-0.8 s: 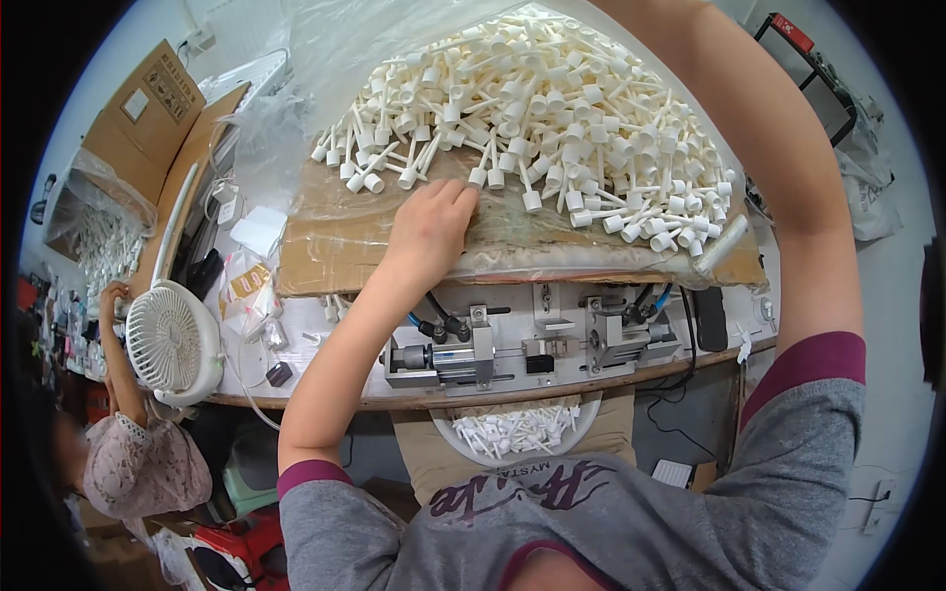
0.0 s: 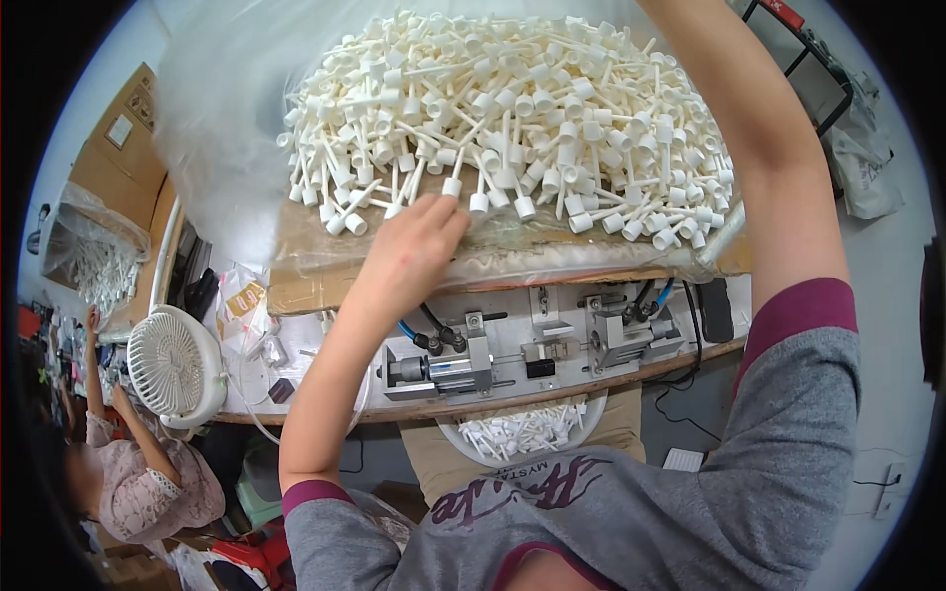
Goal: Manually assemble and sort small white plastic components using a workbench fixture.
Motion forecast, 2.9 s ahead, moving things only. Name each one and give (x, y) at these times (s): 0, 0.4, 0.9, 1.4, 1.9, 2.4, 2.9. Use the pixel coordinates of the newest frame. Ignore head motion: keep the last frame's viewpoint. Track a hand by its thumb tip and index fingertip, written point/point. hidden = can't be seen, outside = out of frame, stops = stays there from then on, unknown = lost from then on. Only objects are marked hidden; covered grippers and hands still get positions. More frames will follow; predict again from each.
large clear plastic bag: (259, 66) (287, 49) outside outside (579, 5) (615, 11) outside
left hand: (442, 241)/(459, 227) (357, 92)/(267, 50) outside (543, 14)/outside outside (546, 25)/outside outside
right hand: outside outside outside outside outside outside (498, 38)/outside

